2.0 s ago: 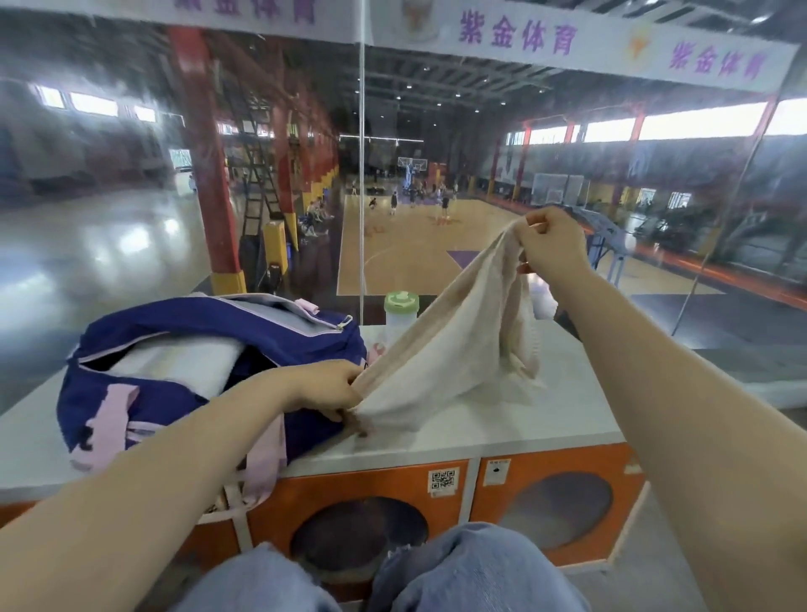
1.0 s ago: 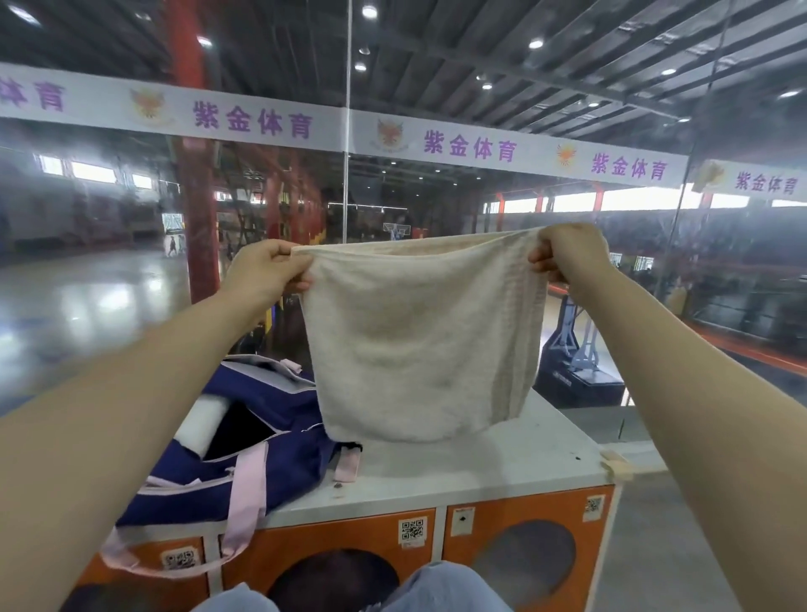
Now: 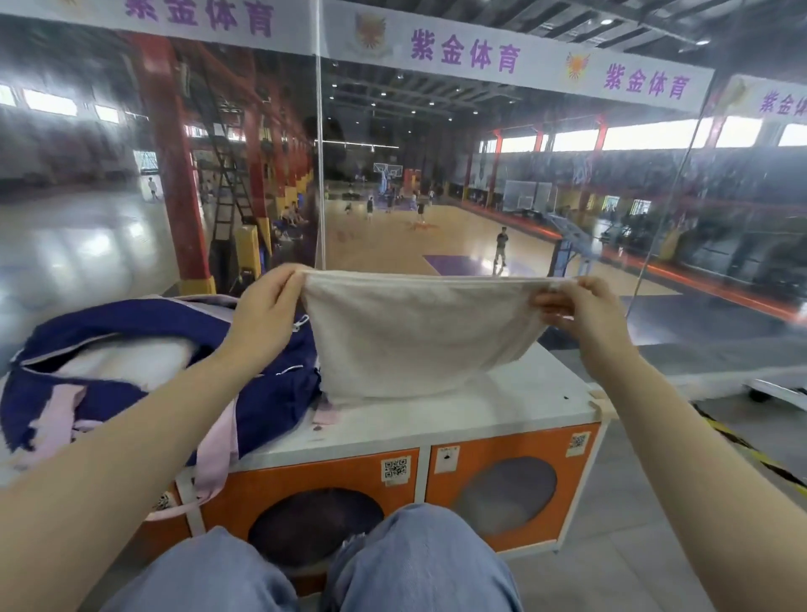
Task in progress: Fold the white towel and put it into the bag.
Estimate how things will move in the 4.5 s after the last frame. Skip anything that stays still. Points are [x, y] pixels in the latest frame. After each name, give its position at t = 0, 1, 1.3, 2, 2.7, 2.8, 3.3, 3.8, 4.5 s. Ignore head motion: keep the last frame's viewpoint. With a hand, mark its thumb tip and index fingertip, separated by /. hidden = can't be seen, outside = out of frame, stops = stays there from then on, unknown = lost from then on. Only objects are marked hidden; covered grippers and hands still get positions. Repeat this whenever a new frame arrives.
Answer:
white towel: [419, 331] [427, 433] [432, 432] [434, 423] [437, 427] [434, 424] [420, 409] [405, 402] [436, 382]
left hand: [298, 272]/[320, 275] [330, 390]/[333, 406] [346, 372]/[353, 381] [346, 360]/[347, 362] [372, 400]/[357, 360] [362, 389]/[351, 355] [345, 364]/[334, 350] [337, 379]/[333, 344] [460, 388]/[483, 369]
right hand: [558, 289]/[559, 286] [522, 391]/[511, 397] [523, 393]/[513, 407] [526, 394]/[534, 398] [515, 386]/[512, 387] [512, 385]/[509, 381] [401, 403]/[411, 386] [378, 391]/[385, 375] [445, 335]/[448, 352]

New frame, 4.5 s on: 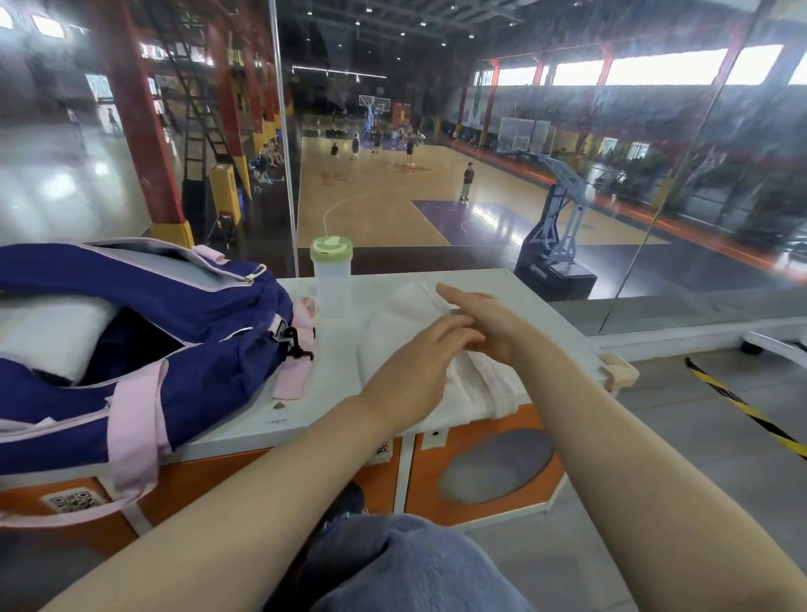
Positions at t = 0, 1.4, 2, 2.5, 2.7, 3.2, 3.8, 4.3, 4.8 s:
white towel: [422, 347] [423, 392] [379, 355] [403, 385] [407, 386] [373, 350] [384, 354] [378, 352] [316, 348]
left hand: [453, 356]/[482, 332] [379, 387]/[380, 340] [332, 346]/[344, 315] [379, 356]/[399, 332] [395, 387]/[414, 365] [371, 361]/[387, 332] [419, 385]/[435, 357] [418, 383]/[426, 355] [306, 290]/[313, 276]
right hand: [435, 288]/[438, 308] [458, 370]/[458, 369] [411, 324]/[397, 326] [435, 339]/[430, 341] [443, 345]/[430, 346] [401, 310]/[400, 300] [437, 333]/[435, 333] [439, 331]/[443, 315] [306, 300]/[307, 283]

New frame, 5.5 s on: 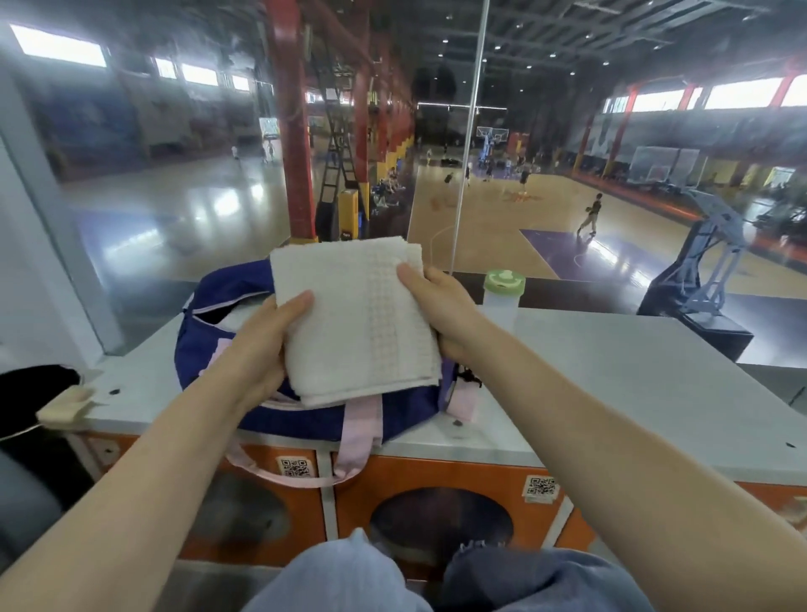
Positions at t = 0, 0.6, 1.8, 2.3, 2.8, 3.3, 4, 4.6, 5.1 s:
white towel: [357, 321] [317, 336] [322, 333] [320, 343] [343, 316] [339, 310] [352, 311] [346, 319] [340, 305]
blue duffel bag with pink straps: [309, 360] [309, 360] [321, 341] [324, 330] [325, 325] [326, 329] stops
left hand: [314, 294]/[318, 287] [293, 313]/[261, 274] [379, 317]/[367, 302] [362, 322]/[355, 315] [372, 276]/[373, 271] [380, 327]/[392, 313] [372, 358]/[379, 319] [354, 346]/[360, 322] [339, 323]/[362, 336]
right hand: [399, 268]/[391, 283] [376, 324]/[369, 314] [362, 264]/[342, 247] [369, 229]/[367, 243] [367, 223]/[366, 238] [368, 240]/[368, 233] [394, 270]/[384, 274] [391, 376]/[397, 372] [394, 337]/[376, 352]

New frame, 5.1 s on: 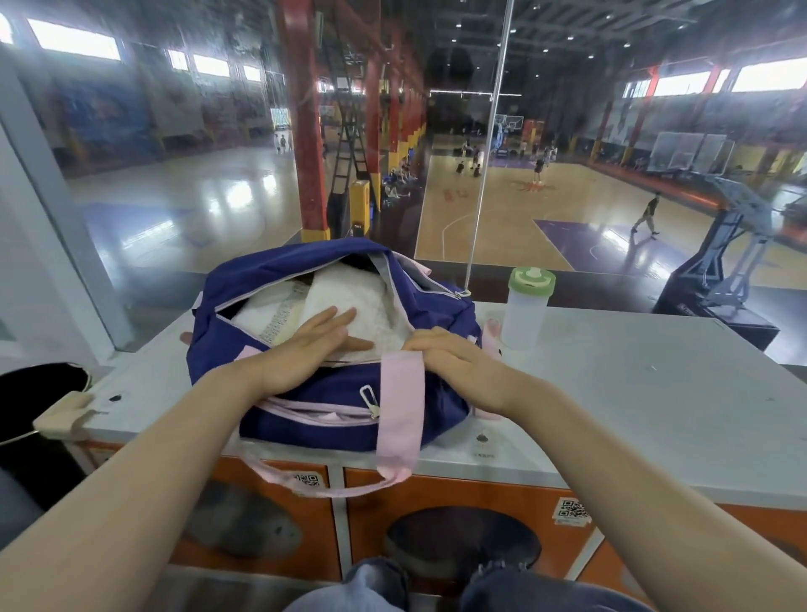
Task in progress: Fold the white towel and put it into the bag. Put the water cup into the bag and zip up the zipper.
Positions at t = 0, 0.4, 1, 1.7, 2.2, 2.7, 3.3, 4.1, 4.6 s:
white towel: [353, 309] [365, 312] [387, 337] stops
blue duffel bag with pink straps: [335, 347] [339, 346] [352, 352] [354, 359] [354, 365] [353, 369] [360, 376] [352, 378] [349, 376]
clear water cup with green lid: [527, 307] [527, 307] [527, 307] [514, 293] [432, 204] [351, 258] [347, 251] [335, 258] [329, 267]
left hand: [351, 329]/[377, 343] [378, 362]/[393, 361] [392, 371]/[377, 360] [351, 300]/[343, 252] [332, 305]/[345, 293] [328, 313]/[338, 302] [304, 272]/[294, 285] [285, 266]/[308, 239] [288, 235]/[309, 218]
right hand: [414, 348]/[393, 364] [413, 333]/[449, 367] [517, 290]/[508, 283] [500, 297]/[526, 270] [444, 189]/[474, 162] [362, 249]/[373, 239] [360, 263]/[370, 222] [331, 273]/[347, 239] [326, 274]/[333, 254]

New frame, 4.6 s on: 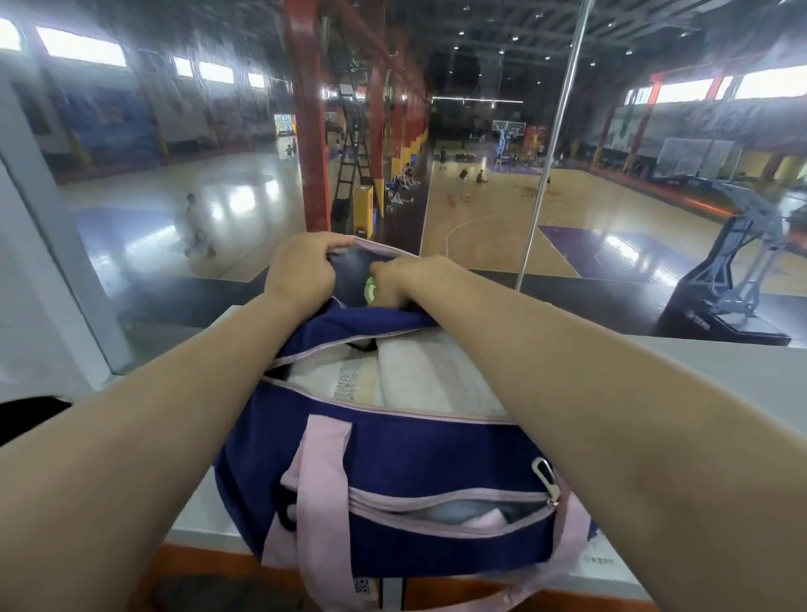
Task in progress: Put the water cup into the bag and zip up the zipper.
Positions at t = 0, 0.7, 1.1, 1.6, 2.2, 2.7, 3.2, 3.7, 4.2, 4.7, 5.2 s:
blue duffel bag with pink straps: [397, 429] [404, 431] [419, 418] [404, 417] [399, 414] [396, 413] [415, 416] [420, 431] stops
left hand: [323, 253]/[348, 231] [340, 261]/[361, 255] [484, 283]/[500, 270] [551, 310]/[541, 305] [542, 305]/[534, 306] [503, 294]/[491, 280] [458, 284]/[459, 281] [387, 294]/[389, 290] [367, 305]/[373, 303] [330, 303]/[344, 302] [316, 299]/[323, 297]
right hand: [368, 300]/[373, 274] [408, 280]/[408, 271] [581, 311]/[575, 288] [547, 322]/[539, 320] [535, 317]/[532, 307] [546, 324]/[544, 306] [489, 309]/[477, 302] [483, 312]/[470, 283] [436, 319]/[430, 322] [449, 333]/[443, 342] [469, 317]/[466, 312]

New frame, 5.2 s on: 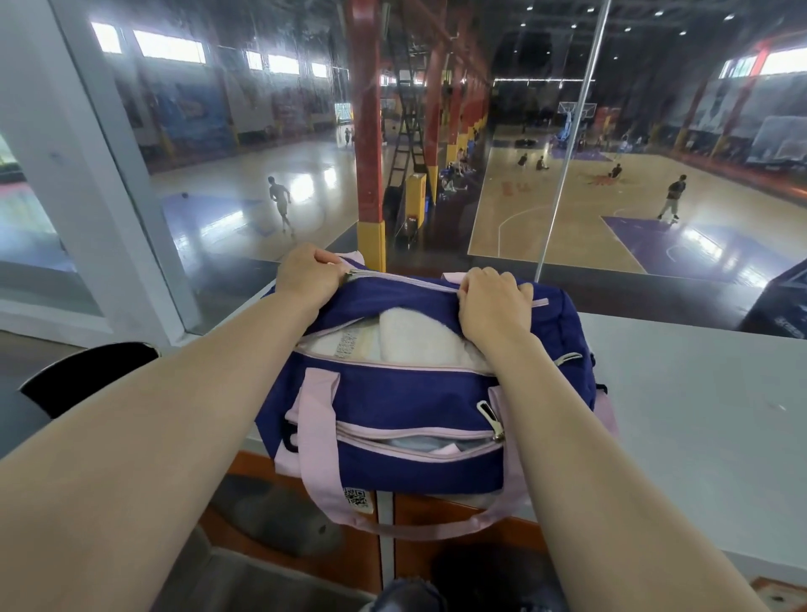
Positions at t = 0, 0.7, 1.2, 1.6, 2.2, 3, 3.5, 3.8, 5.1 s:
blue duffel bag with pink straps: [422, 381] [409, 378] [408, 377] [397, 378] [395, 381] [398, 381] [405, 370] [411, 371] [419, 364]
left hand: [338, 266]/[343, 264] [259, 292]/[260, 280] [488, 332]/[502, 324] [559, 362]/[546, 367] [568, 352]/[554, 351] [543, 338]/[545, 337] [436, 301]/[430, 301] [436, 304]/[432, 305] [229, 327]/[235, 328]
right hand: [471, 288]/[470, 284] [432, 263]/[429, 247] [570, 338]/[555, 329] [562, 371]/[567, 387] [572, 363]/[556, 355] [557, 347]/[554, 351] [590, 334]/[598, 323] [454, 322]/[450, 323] [373, 332]/[368, 318]

